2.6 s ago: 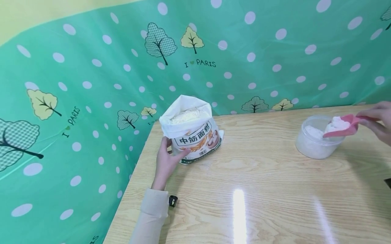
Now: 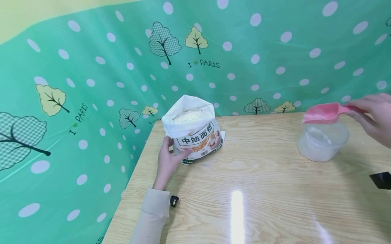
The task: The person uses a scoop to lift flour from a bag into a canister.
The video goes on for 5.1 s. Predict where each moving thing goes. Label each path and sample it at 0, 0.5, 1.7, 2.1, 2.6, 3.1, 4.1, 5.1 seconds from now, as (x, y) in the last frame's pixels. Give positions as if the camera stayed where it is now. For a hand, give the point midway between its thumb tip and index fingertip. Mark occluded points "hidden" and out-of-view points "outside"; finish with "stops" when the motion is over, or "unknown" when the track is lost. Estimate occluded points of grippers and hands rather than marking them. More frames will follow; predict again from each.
pink plastic scoop: (325, 113) (301, 108) (236, 98) (217, 102) (206, 109) (202, 113) hidden hidden
right hand: (347, 106) (321, 106) (247, 95) (225, 97) (211, 104) (201, 104) (187, 107) (184, 114)

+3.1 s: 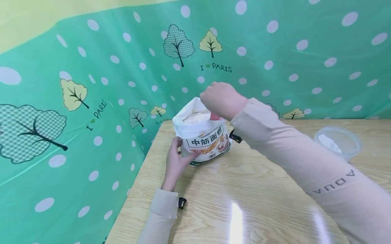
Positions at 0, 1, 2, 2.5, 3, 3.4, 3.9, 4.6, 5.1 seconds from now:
pink plastic scoop: (214, 116) hidden hidden hidden (204, 119) (203, 120) (205, 119) (207, 117) (210, 115)
right hand: (213, 107) (199, 109) (195, 116) (205, 119) (206, 122) (203, 124) (205, 122) (207, 117) (213, 112)

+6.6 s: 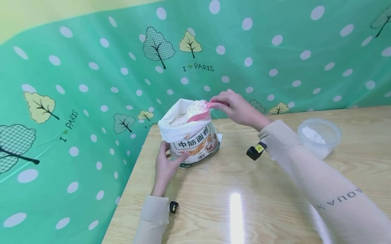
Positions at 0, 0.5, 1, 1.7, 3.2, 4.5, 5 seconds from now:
pink plastic scoop: (201, 112) (211, 103) (220, 104) (238, 104) (288, 100) (326, 115) (331, 121)
right hand: (207, 105) (221, 98) (232, 98) (252, 98) (308, 98) (351, 110) unknown

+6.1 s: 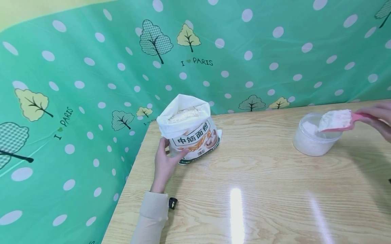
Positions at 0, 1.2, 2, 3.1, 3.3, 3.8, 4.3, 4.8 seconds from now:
pink plastic scoop: (340, 122) (338, 119) (337, 120) (320, 107) (312, 104) (288, 100) (259, 100) (230, 102)
right hand: (361, 111) (358, 112) (356, 115) (342, 99) (331, 97) (307, 96) (272, 95) (240, 97)

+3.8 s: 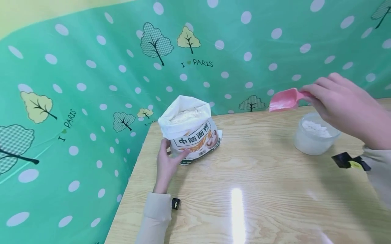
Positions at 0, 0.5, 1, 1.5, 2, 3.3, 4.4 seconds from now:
pink plastic scoop: (287, 100) (258, 100) (230, 102) (221, 104) (216, 102) hidden hidden
right hand: (305, 96) (271, 95) (240, 98) (230, 99) (223, 96) (183, 107) (184, 112)

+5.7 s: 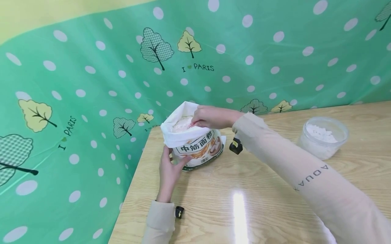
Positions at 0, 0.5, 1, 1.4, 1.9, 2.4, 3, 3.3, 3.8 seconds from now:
pink plastic scoop: (192, 125) (193, 125) (192, 123) (193, 121) (196, 119) (197, 118) (198, 118) (199, 118) (201, 116)
right hand: (192, 127) (191, 126) (191, 124) (194, 119) (200, 113) (202, 112) (205, 110) (206, 110) (208, 108)

